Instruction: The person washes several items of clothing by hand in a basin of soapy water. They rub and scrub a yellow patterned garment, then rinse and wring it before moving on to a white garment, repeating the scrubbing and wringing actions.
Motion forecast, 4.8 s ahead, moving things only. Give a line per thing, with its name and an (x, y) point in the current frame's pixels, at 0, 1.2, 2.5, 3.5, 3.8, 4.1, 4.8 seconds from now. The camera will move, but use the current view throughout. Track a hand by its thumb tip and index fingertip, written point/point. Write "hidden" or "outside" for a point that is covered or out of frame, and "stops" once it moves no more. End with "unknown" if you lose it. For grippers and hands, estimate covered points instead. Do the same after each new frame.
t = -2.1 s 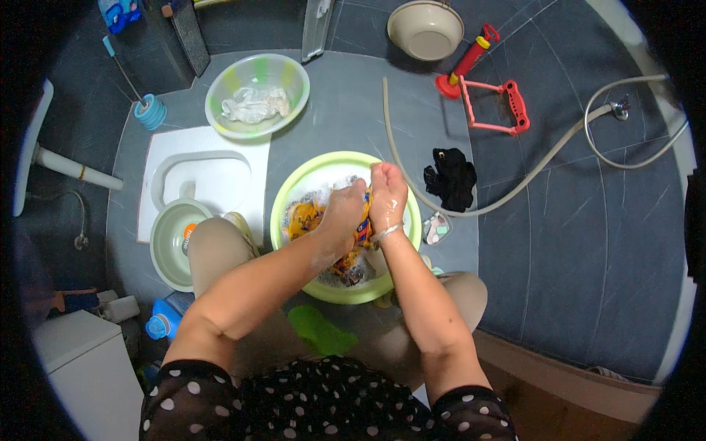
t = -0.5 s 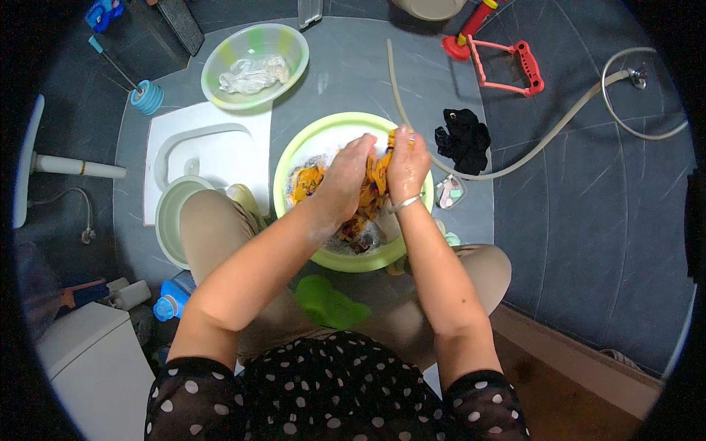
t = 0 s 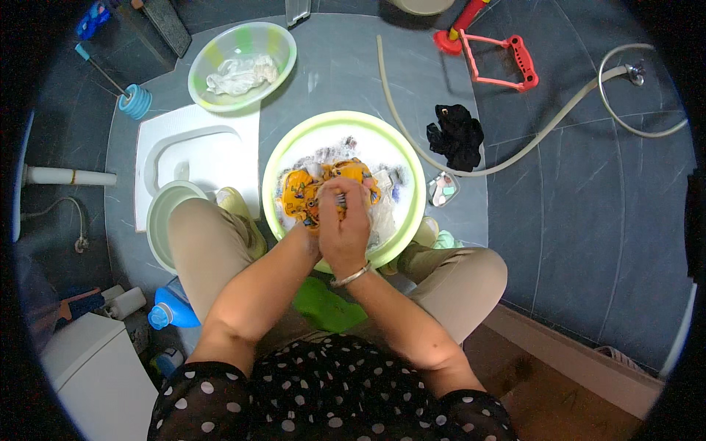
yellow patterned garment: (318, 190) (321, 184) (318, 212) (326, 218) (319, 220) (339, 211) (316, 225)
left hand: (346, 184)/(361, 181) (350, 174)/(358, 178) (328, 165)/(344, 181) (330, 168)/(349, 182) (334, 176)/(342, 185) (333, 187)/(342, 190) (315, 174)/(335, 182)
right hand: (346, 176)/(346, 172) (369, 171)/(373, 165) (328, 193)/(334, 193) (331, 188)/(338, 187) (304, 218)/(316, 210) (353, 168)/(359, 168) (308, 225)/(315, 209)

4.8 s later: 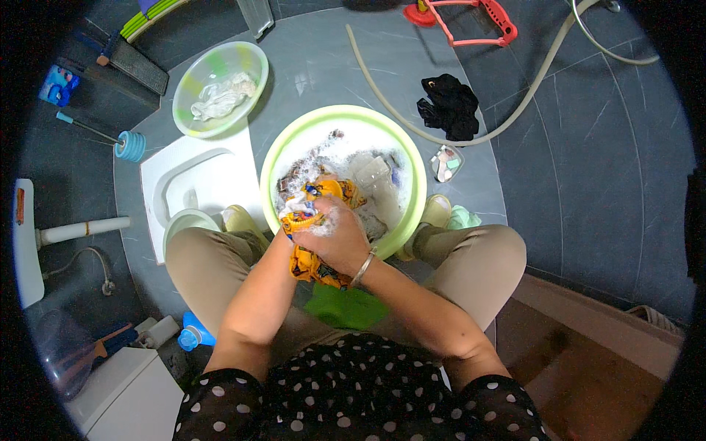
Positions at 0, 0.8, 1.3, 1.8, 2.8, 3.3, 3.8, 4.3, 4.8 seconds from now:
yellow patterned garment: (314, 226) (339, 213) (316, 210) (349, 193) (329, 183) (333, 174) (320, 181) (339, 173) (341, 182)
left hand: (307, 176)/(329, 180) (324, 180)/(350, 185) (312, 182)/(329, 186) (336, 175)/(335, 164) (333, 178)/(364, 185) (334, 179)/(347, 178) (336, 170)/(356, 177) (340, 177)/(354, 180) (333, 168)/(360, 180)
right hand: (301, 228)/(307, 212) (337, 187)/(339, 181) (314, 196)/(325, 190) (369, 167)/(371, 169) (351, 175)/(364, 160) (337, 181)/(342, 184) (343, 181)/(349, 183) (343, 177)/(351, 184) (348, 181)/(356, 175)

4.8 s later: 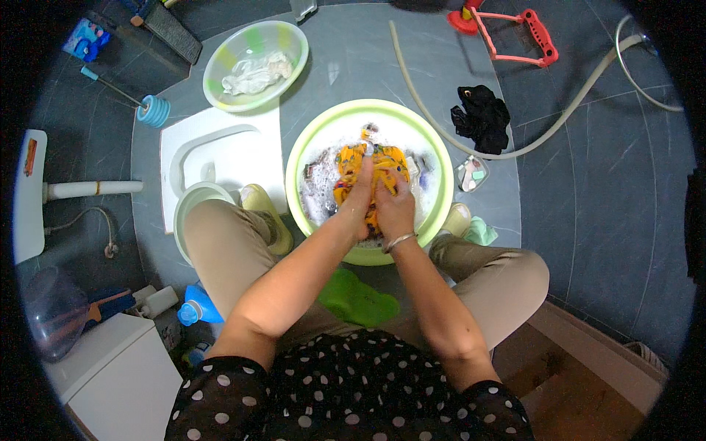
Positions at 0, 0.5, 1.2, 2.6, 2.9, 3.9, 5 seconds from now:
yellow patterned garment: (370, 176) (363, 177) (356, 199) (354, 179) (351, 188) (340, 178) (363, 191)
left hand: (364, 161)/(388, 177) (360, 162)/(379, 163) (354, 169)/(381, 174) (359, 221)/(357, 185) (357, 227)/(356, 196) (351, 172)/(377, 176) (357, 171)/(374, 190)
right hand: (379, 177)/(386, 171) (356, 186)/(368, 175) (363, 190)/(372, 180) (369, 200)/(378, 176) (370, 212)/(376, 188) (366, 202)/(373, 177) (368, 194)/(371, 184)

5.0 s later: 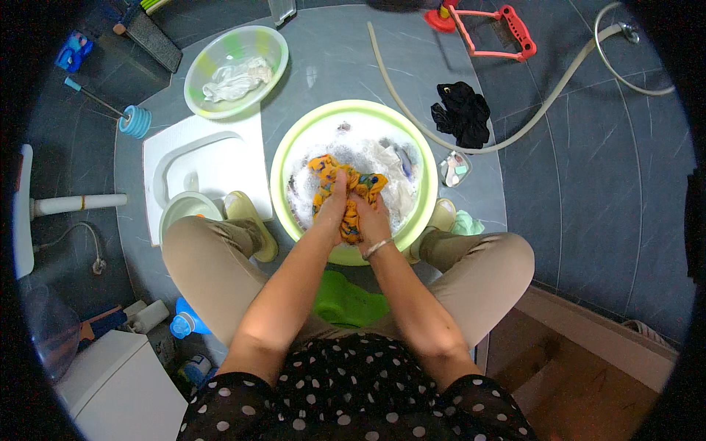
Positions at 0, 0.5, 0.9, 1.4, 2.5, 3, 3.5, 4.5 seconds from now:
yellow patterned garment: (347, 192) (344, 202) (381, 197) (405, 198) (401, 201) (401, 201) (395, 195) (280, 115)
left hand: (341, 173)/(358, 191) (337, 184)/(350, 187) (370, 200)/(378, 195) (387, 193)/(391, 185) (381, 190)/(367, 174) (385, 193)/(378, 176) (379, 192)/(360, 167) (271, 84)/(276, 74)
right hand: (353, 195)/(355, 185) (341, 202)/(348, 187) (377, 173)/(361, 170) (407, 172)/(389, 156) (399, 167)/(383, 154) unknown

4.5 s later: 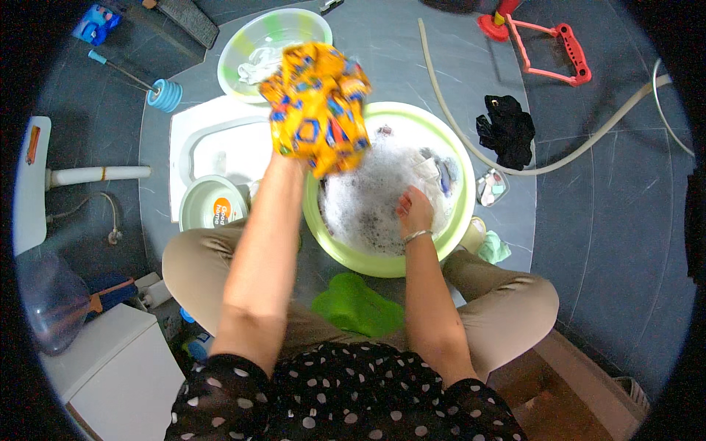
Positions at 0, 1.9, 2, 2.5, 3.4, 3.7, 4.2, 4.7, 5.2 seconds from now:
yellow patterned garment: (319, 108) (301, 89) stops
off-white drawstring garment: (419, 176) (381, 183) (380, 182) (380, 198) (383, 188) (381, 194) (376, 199) (398, 207) (379, 194)
translucent green-striped basin: (274, 54) (274, 54) (274, 54) (276, 57) (296, 85) stops
left hand: (312, 77)/(318, 66) (359, 193)/(355, 180) (342, 144)/(330, 135) (278, 98)/(279, 99) (337, 144)/(336, 131) (364, 211)/(357, 203) (346, 216)/(348, 215) (387, 195)/(398, 185) (359, 157)/(362, 145)
right hand: (412, 189)/(408, 187) (385, 215)/(396, 183) (381, 218)/(394, 184) (386, 228)/(395, 216) (389, 202)/(387, 201) (410, 215)/(409, 213) (399, 210)/(399, 199) (423, 210)/(427, 203) (419, 203)/(415, 198)

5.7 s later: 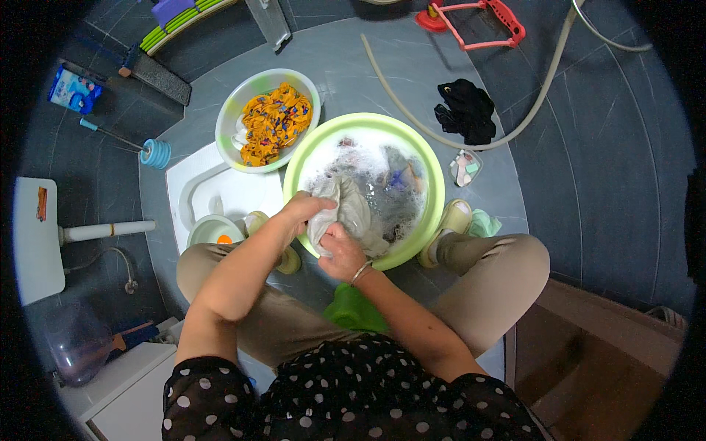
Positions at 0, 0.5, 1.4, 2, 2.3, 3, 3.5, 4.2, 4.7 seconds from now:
off-white drawstring garment: (344, 215) (350, 197) (366, 202) (358, 192) (361, 185) (357, 181) (363, 189) (364, 201) (366, 195)
left hand: (334, 199)/(332, 201) (373, 213)/(376, 191) (362, 201)/(365, 186) (332, 166)/(328, 163) (319, 163)/(315, 164) (329, 153)/(323, 143) (350, 233)/(361, 212) (354, 226)/(356, 220) (332, 214)/(333, 209)
right hand: (326, 253)/(324, 241) (355, 188)/(349, 179) (351, 175)/(346, 166) (387, 177)/(373, 174) (428, 161)/(414, 163) (438, 170)/(435, 169) (372, 210)/(364, 184) (371, 218)/(368, 195) (387, 203)/(390, 200)

